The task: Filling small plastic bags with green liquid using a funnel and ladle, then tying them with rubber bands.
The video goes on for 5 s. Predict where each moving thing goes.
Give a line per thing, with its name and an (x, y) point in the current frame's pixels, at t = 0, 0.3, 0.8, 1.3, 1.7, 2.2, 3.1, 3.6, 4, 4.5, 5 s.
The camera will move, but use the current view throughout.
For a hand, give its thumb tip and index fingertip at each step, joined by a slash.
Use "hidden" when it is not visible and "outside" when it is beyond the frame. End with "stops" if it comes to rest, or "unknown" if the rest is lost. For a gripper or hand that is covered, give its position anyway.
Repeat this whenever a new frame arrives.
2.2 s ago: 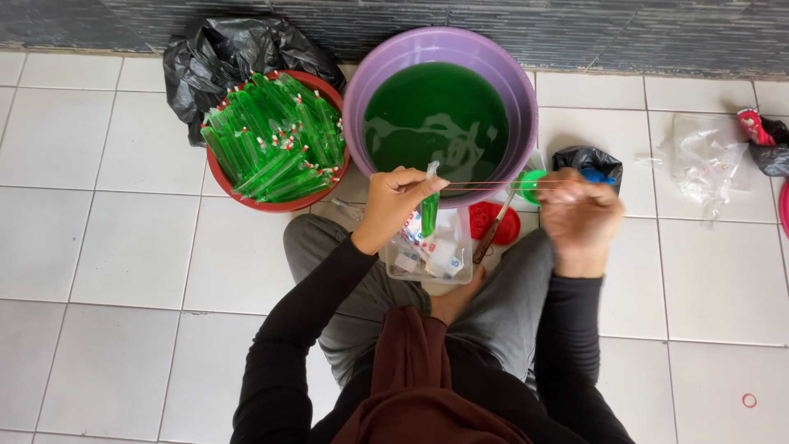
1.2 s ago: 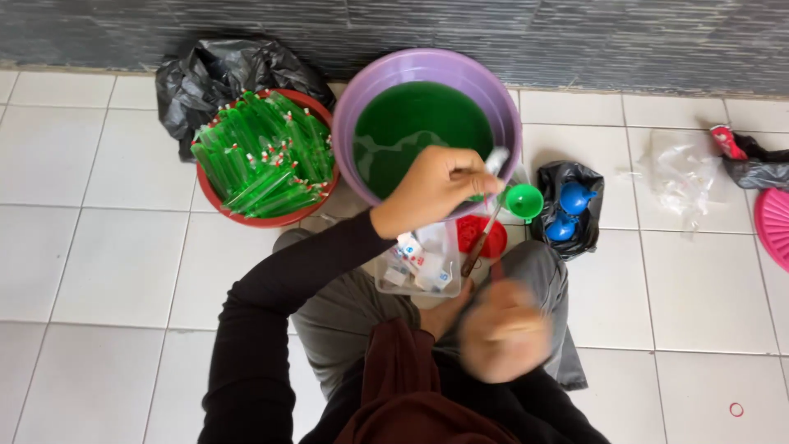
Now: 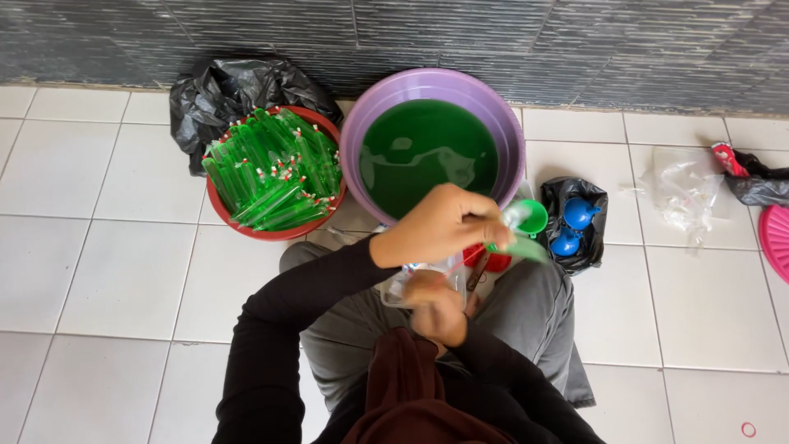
small plastic tube bag of green liquid: (520, 244) (464, 199) (446, 231) (435, 226) (422, 221) (444, 233) (428, 225) (429, 230) (426, 243) (432, 238) (431, 214)
red rubber band: (478, 220) (473, 210) hidden hidden hidden (439, 217) (433, 219) (433, 223) (434, 218) hidden hidden
left hand: (519, 240)/(500, 246) (476, 208)/(461, 211) (461, 226)/(454, 227) (439, 225)/(430, 231) (431, 207)/(426, 212) (430, 200)/(430, 202) (431, 210)/(428, 213) (429, 218)/(427, 220) (436, 222)/(433, 217) (417, 214)/(423, 217) (423, 213)/(438, 218)
right hand: (440, 291)/(417, 291) (486, 215)/(470, 218) (430, 245)/(435, 222) (417, 244)/(419, 256) (416, 243)/(419, 249) (476, 228)/(462, 235) (437, 226)/(434, 214) (435, 228)/(442, 226) (436, 224)/(443, 226) (427, 224)/(433, 233) (451, 209)/(443, 192)

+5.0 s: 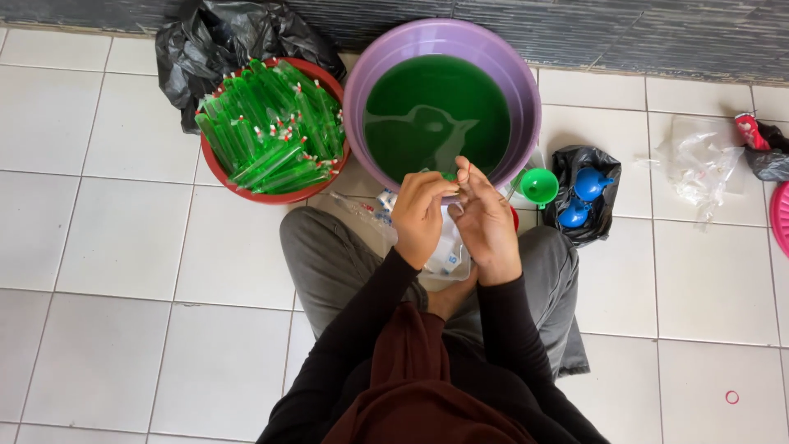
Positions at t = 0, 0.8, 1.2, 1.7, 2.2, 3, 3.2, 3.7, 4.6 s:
small plastic tube bag of green liquid: (449, 184) (436, 204) (434, 200) (415, 194) (340, 156) (298, 115) (298, 115) hidden hidden
red rubber band: hidden (438, 181) (427, 183) (416, 186) (348, 135) hidden hidden hidden hidden
left hand: (441, 183)/(457, 189) (427, 184)/(422, 173) (431, 188)/(421, 176) (407, 189)/(389, 177) (320, 188)/(312, 180) (342, 194)/(333, 189) (372, 209)/(362, 201) (473, 260)/(466, 246) (492, 238)/(489, 228)
right hand: (469, 180)/(460, 161) (438, 181)/(440, 170) (442, 180)/(444, 177) (423, 208)/(430, 180) (336, 165)/(345, 150) (336, 158)/(332, 146) (389, 208)/(385, 204) (513, 255)/(519, 243) (516, 222)/(514, 223)

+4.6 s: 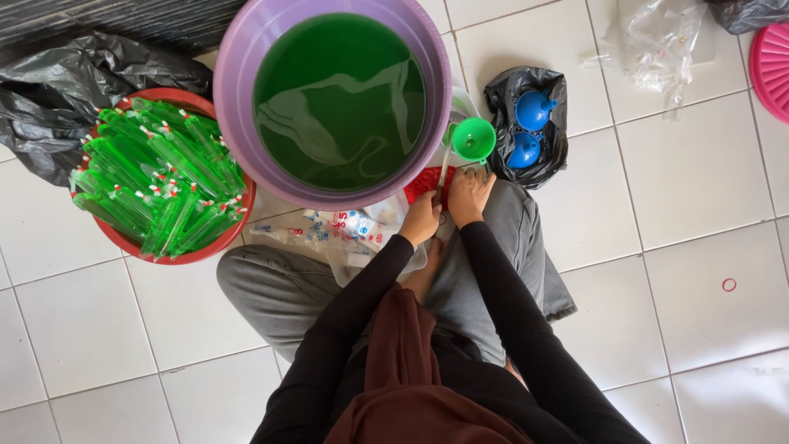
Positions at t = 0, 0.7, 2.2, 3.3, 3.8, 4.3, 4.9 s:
small plastic tube bag: hidden hidden (381, 278) (364, 268) (380, 231) (361, 252) (343, 273)
green plastic funnel: (473, 139) (473, 139) (473, 139) (473, 139) (473, 132) (425, 198) (370, 225)
left hand: (441, 203)/(436, 190) (386, 225)/(381, 211) (384, 291)/(375, 268) (368, 258)/(363, 254) (397, 227)/(387, 220) (374, 247)/(365, 237) (361, 261)/(355, 238)
right hand: (461, 177)/(460, 178) (448, 178)/(452, 173) (386, 269)/(390, 268) (429, 244)/(422, 232) (480, 158)/(484, 152) (436, 227)/(446, 227) (381, 251)/(387, 249)

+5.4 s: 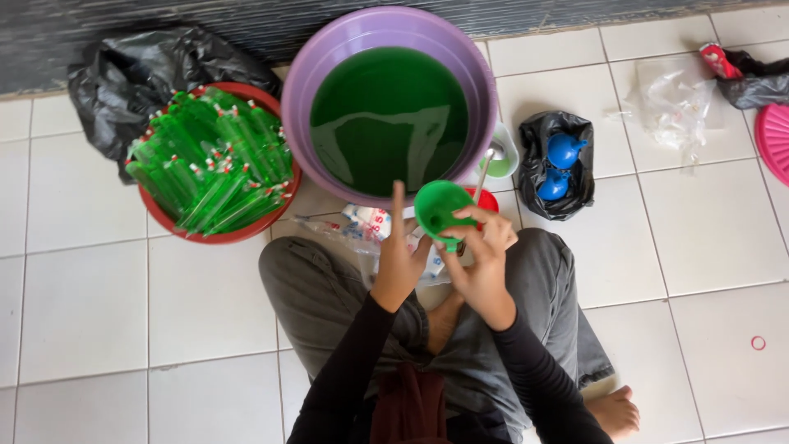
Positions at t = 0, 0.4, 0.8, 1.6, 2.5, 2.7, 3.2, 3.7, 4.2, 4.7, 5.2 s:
small plastic tube bag: (418, 254) (430, 260) (422, 272) (379, 311) (388, 307) (391, 280) (401, 216) (390, 213) (377, 210) (384, 231) (389, 243)
green plastic funnel: (444, 211) (442, 205) (430, 216) (337, 293) (360, 284) (368, 256) (389, 178) (371, 173) (361, 173) (365, 202) (372, 213)
metal ladle with wooden handle: (478, 191) (486, 179) (477, 187) (448, 107) (427, 155) (442, 157) (458, 162) (454, 187) (481, 117) (455, 88) (444, 126)
left hand: (428, 232)/(402, 186) (421, 245)/(404, 208) (411, 253)/(392, 220) (369, 299)/(341, 271) (379, 292)/(356, 262) (387, 265)/(360, 232) (403, 194)/(370, 154) (388, 180)/(348, 141) (372, 184)/(344, 138) (378, 217)/(351, 177) (390, 228)/(360, 192)
right hand: (436, 239)/(443, 235) (468, 224)/(479, 211) (454, 224)/(475, 225) (462, 145)/(468, 137) (460, 152)/(456, 167) (474, 151)/(471, 169) (510, 163)/(496, 179) (510, 229)/(494, 209) (511, 176)/(512, 153) (459, 119)/(471, 108) (459, 148)/(465, 143)

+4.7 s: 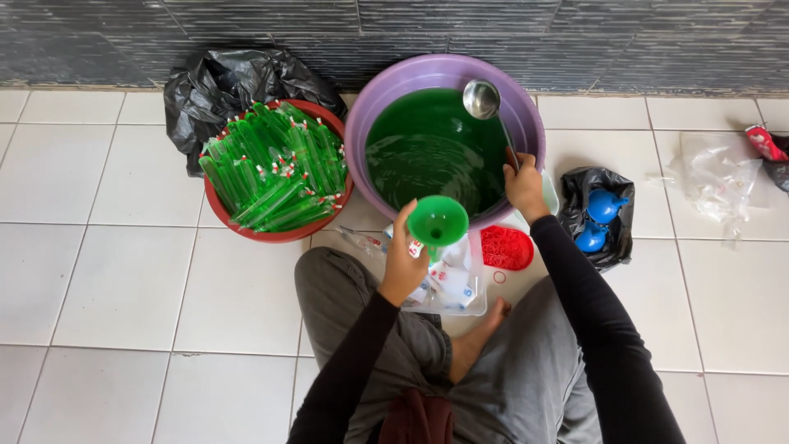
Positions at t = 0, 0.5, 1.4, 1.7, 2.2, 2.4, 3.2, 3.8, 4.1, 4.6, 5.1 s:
small plastic tube bag: (433, 255) (435, 267) (428, 261) (435, 248) (421, 229) (420, 222) (425, 228) (423, 240) (428, 237) stops
green plastic funnel: (436, 222) (440, 235) (434, 212) (445, 196) (429, 173) (431, 169) (429, 187) (425, 193) (435, 190) (443, 185) (436, 184)
metal ladle with wooden handle: (505, 136) (493, 168) (507, 206) (511, 221) (492, 229) (524, 176) (495, 178) (512, 187) (514, 202) (518, 210) (524, 203)
left hand: (428, 242)/(410, 201) (437, 253)/(415, 216) (436, 236)/(413, 193) (446, 217)/(421, 177) (438, 198)/(409, 147) (436, 194)/(412, 142) (437, 209)/(411, 162) (429, 216)/(402, 176) (435, 213)/(411, 171) (442, 208)/(421, 165) (446, 206)/(416, 159)
right hand: (506, 165)/(518, 156) (505, 191)/(509, 187) (549, 218)/(534, 221) (553, 247)/(540, 232) (522, 281)/(530, 253) (538, 255)/(553, 231) (515, 193)/(510, 197) (549, 205)/(538, 205) (567, 224)/(547, 218) (582, 239)/(551, 226) (571, 226)/(551, 220)

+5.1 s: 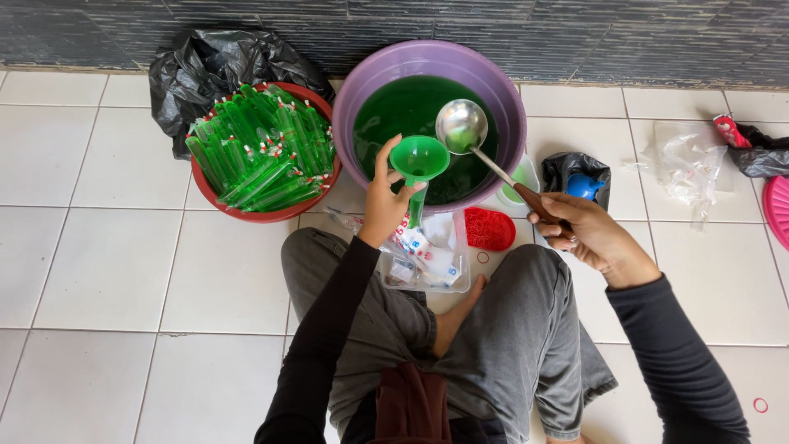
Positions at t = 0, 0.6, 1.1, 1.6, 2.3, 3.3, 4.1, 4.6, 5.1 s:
small plastic tube bag: (415, 207) (439, 220) hidden hidden (417, 235) (441, 228) (441, 215) (427, 238) (460, 239)
green plastic funnel: (419, 159) (452, 181) (513, 187) (525, 182) (451, 210) (534, 183) (533, 191) stops
metal ladle with wooden handle: (501, 173) (486, 187) (549, 201) (515, 187) stops
left hand: (428, 181)/(400, 134) (437, 202)/(428, 152) (483, 206)/(491, 163) (496, 201)/(501, 161) (433, 223)/(437, 191) (455, 221)/(461, 222) (453, 195)/(447, 194) (446, 224)/(448, 208) (478, 238)/(456, 237)
right hand: (546, 200)/(529, 196) (495, 224)/(503, 208) (533, 254)/(543, 247) (528, 240)/(543, 230) (435, 245)/(483, 182) (514, 194)/(553, 188) (452, 205)/(450, 195) (432, 203)/(432, 201) (497, 200)/(493, 181)

